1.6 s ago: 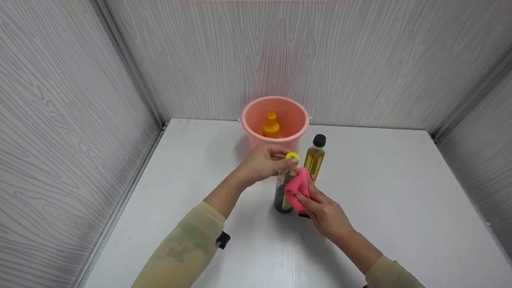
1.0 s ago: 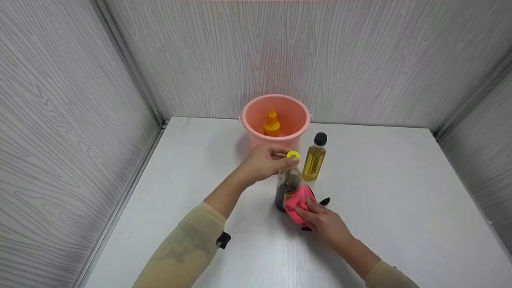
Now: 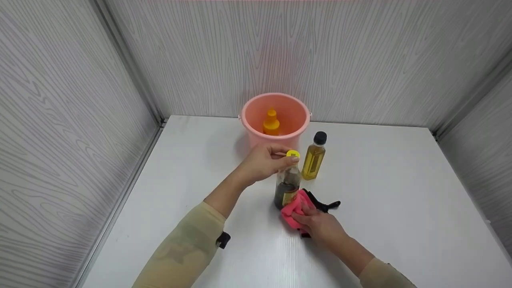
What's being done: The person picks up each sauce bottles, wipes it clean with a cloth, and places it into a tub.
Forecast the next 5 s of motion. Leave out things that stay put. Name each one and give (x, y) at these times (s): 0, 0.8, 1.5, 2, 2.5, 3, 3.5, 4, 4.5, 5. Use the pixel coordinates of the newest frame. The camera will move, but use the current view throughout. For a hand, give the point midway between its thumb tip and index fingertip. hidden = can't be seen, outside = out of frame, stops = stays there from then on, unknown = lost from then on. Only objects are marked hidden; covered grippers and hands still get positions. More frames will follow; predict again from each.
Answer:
pink cloth with black trim: (298, 210) (301, 213) (312, 206) (315, 190) (304, 174) (300, 171) (297, 178) (298, 186) (300, 194) (299, 205)
right hand: (291, 217) (294, 222) (307, 212) (313, 198) (301, 183) (297, 180) (294, 187) (295, 193) (296, 202) (295, 213)

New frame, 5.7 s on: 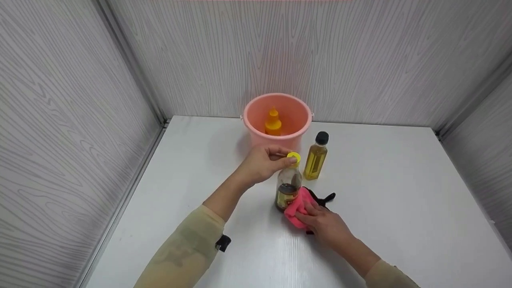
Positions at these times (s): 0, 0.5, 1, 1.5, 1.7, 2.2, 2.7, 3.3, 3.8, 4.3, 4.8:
pink cloth with black trim: (302, 208) (302, 209) (302, 210) (305, 210) (307, 211) (316, 211) (320, 211) (320, 186) (308, 168) (303, 170) (299, 176)
right hand: (296, 215) (296, 216) (297, 216) (300, 218) (301, 219) (309, 219) (313, 216) (318, 193) (307, 179) (301, 180) (297, 186)

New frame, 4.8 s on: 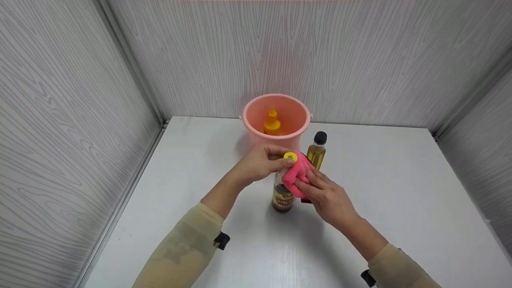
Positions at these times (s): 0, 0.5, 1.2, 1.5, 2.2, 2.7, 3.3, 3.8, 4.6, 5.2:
pink cloth with black trim: (298, 175) (299, 183) (299, 190) (300, 199) (300, 207) (301, 209) (303, 209) (308, 198) (312, 183) (307, 172)
right hand: (296, 185) (296, 191) (297, 199) (298, 207) (296, 214) (297, 216) (298, 214) (306, 204) (311, 190) (306, 180)

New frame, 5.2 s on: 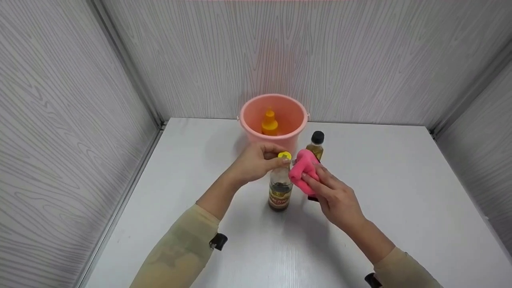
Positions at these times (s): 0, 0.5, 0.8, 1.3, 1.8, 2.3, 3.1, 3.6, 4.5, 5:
pink cloth with black trim: (305, 172) (298, 171) (298, 172) (296, 175) (295, 181) (297, 188) (296, 198) (296, 203) (298, 207) (301, 204)
right hand: (304, 180) (298, 179) (297, 179) (295, 183) (294, 188) (296, 195) (294, 205) (293, 208) (295, 213) (298, 210)

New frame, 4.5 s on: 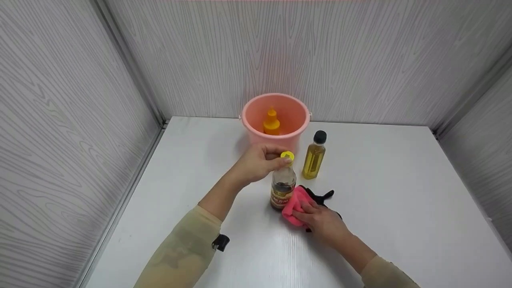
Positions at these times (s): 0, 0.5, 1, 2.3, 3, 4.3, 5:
pink cloth with black trim: (299, 206) (303, 204) (306, 196) (300, 169) (294, 173) (296, 195) (296, 201)
right hand: (296, 213) (300, 210) (305, 203) (298, 178) (292, 183) (293, 203) (293, 207)

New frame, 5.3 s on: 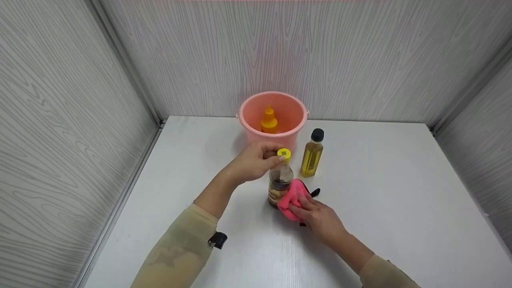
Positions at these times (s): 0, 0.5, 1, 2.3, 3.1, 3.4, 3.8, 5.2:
pink cloth with black trim: (294, 200) (294, 203) (295, 204) (299, 205) (303, 191) (303, 181) (302, 171) (291, 172)
right hand: (291, 207) (291, 209) (292, 212) (296, 211) (302, 198) (303, 189) (302, 179) (289, 182)

